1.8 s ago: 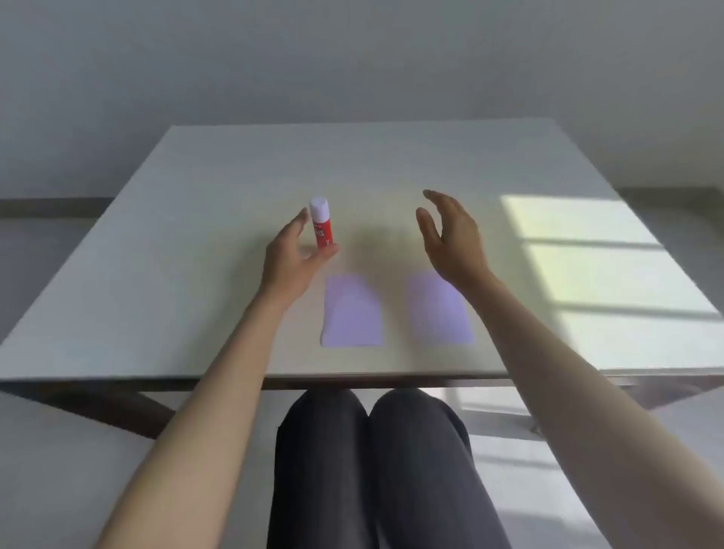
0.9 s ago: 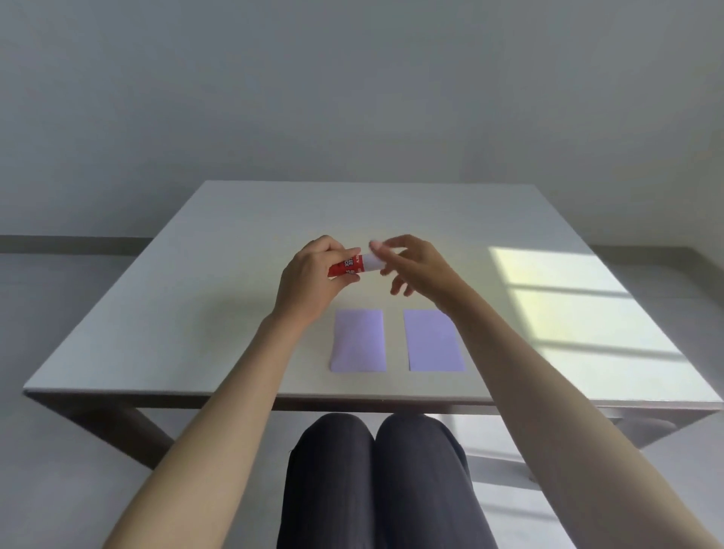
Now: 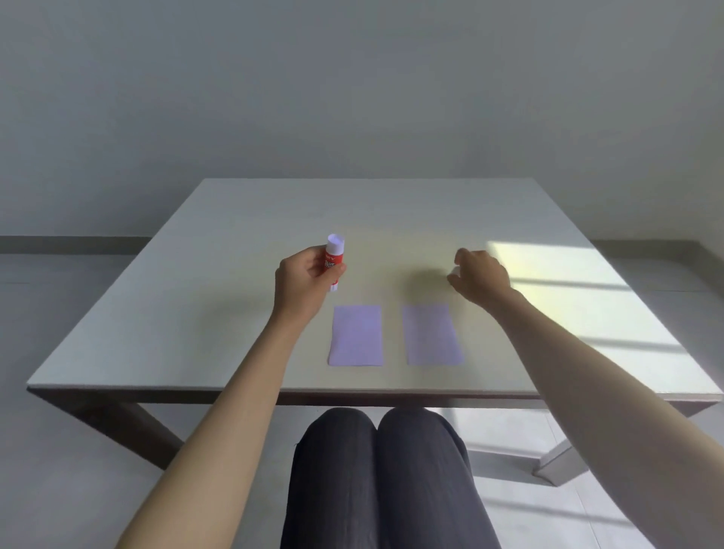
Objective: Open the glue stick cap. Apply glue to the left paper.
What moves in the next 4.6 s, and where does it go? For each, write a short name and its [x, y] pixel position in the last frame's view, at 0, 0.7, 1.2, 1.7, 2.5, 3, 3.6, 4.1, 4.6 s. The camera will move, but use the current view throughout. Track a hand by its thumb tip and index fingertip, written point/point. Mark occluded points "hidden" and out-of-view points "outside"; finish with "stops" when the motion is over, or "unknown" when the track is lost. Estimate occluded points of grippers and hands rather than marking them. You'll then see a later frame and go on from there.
red glue stick: [334, 261] [353, 257] [358, 263] [365, 272] [364, 275] [395, 289] [349, 327] [366, 325] [394, 320]
left hand: [339, 269]/[340, 268] [358, 249]/[351, 253] [362, 256]/[356, 251] [371, 265]/[368, 257] [367, 272]/[369, 260] [338, 349]/[340, 298] [347, 351]/[328, 288] [345, 353]/[332, 291] [342, 354]/[340, 300]
right hand: [458, 273]/[462, 265] [371, 275]/[369, 280] [383, 268]/[375, 279] [386, 274]/[379, 303] [393, 271]/[365, 309] [400, 279]/[395, 284] [346, 325]/[347, 330] [361, 323]/[361, 322] [393, 320]/[389, 322]

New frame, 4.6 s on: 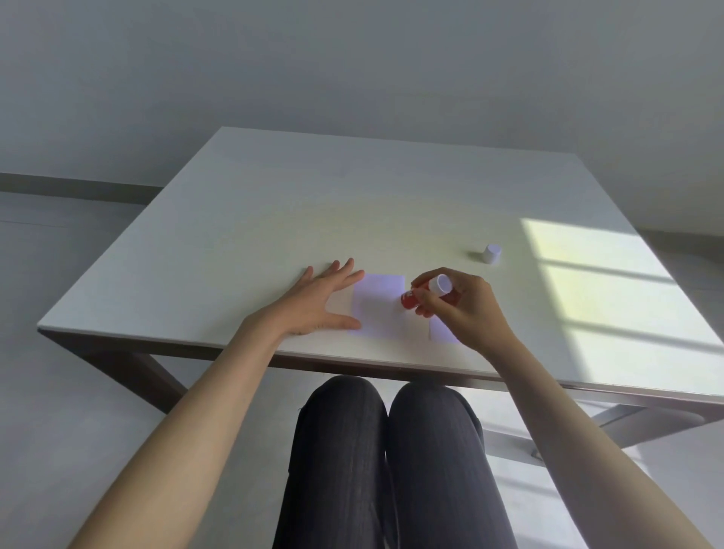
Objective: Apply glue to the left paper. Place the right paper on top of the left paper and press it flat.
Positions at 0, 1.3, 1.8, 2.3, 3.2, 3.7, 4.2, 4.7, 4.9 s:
red glue stick: [422, 293] [402, 272] [344, 204] [334, 226] stops
lilac paper slip: [379, 306] [379, 306] [379, 306] [379, 306] [415, 265] [445, 264] [455, 298] [457, 303] [456, 307]
left hand: [361, 323]/[361, 267] [378, 296]/[385, 262] [348, 207]/[347, 224] [338, 229]/[338, 236] [402, 297]/[405, 313] [428, 284]/[430, 292] [440, 305]/[425, 316] stops
right hand: [420, 293]/[416, 294] [410, 275]/[401, 278] [388, 297]/[380, 283] [374, 326]/[365, 314] [464, 271]/[460, 278] [483, 282]/[476, 288] [484, 311]/[486, 319] [486, 319]/[486, 326] [486, 322]/[487, 328]

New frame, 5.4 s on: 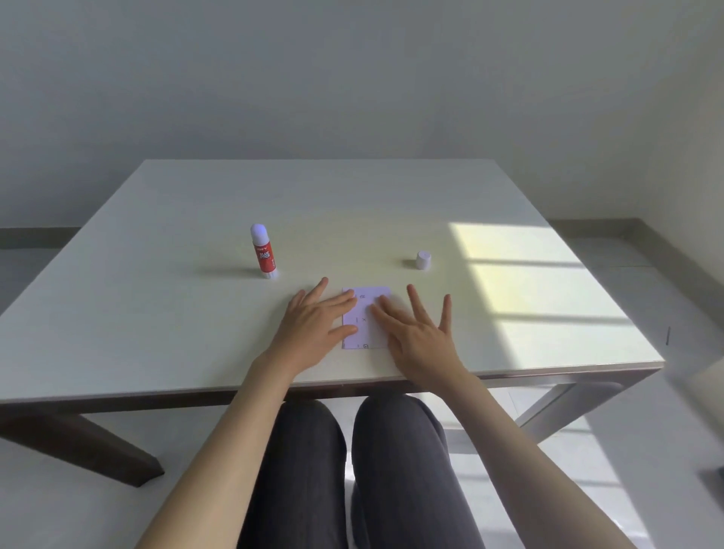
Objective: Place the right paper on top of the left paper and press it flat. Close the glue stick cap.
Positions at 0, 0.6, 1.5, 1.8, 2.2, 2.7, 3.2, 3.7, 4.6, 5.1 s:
red glue stick: [264, 251] [264, 251] [264, 251] [264, 251] [264, 251] [264, 251] [266, 253] [304, 243] [319, 248] [320, 248]
lilac paper slip: [369, 318] [347, 311] stops
left hand: [354, 322]/[356, 291] [341, 332]/[338, 281] [339, 332]/[336, 281] [339, 332]/[336, 281] [339, 333]/[336, 281] [335, 333]/[334, 280] [277, 254]/[271, 255] [304, 237]/[311, 227] [332, 243]/[323, 241] [337, 237]/[319, 241]
right hand: [393, 325]/[371, 297] [344, 311]/[346, 278] [352, 313]/[358, 276] [362, 324]/[364, 286] [362, 308]/[363, 274] [356, 310]/[355, 275] [367, 294]/[377, 258] [348, 258]/[321, 269] [327, 281]/[341, 280] [327, 276]/[341, 281]

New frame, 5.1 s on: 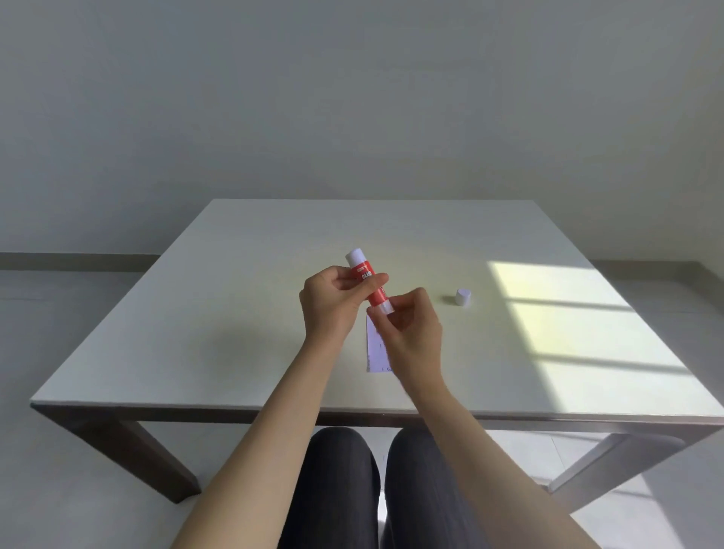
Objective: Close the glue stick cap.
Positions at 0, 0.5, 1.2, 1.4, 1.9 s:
red glue stick: [370, 282] [336, 292] [361, 301] [358, 296] [332, 273]
white glue stick cap: [463, 297] [434, 297] [382, 297] [380, 289] [330, 255]
left hand: [387, 273]/[370, 275] [350, 299]/[346, 284] [373, 307]/[366, 289] [370, 303]/[360, 288] [345, 276]/[329, 275]
right hand: [375, 307]/[388, 313] [459, 305]/[453, 283] [378, 278]/[403, 307] [373, 290]/[375, 283] [414, 278]/[411, 311]

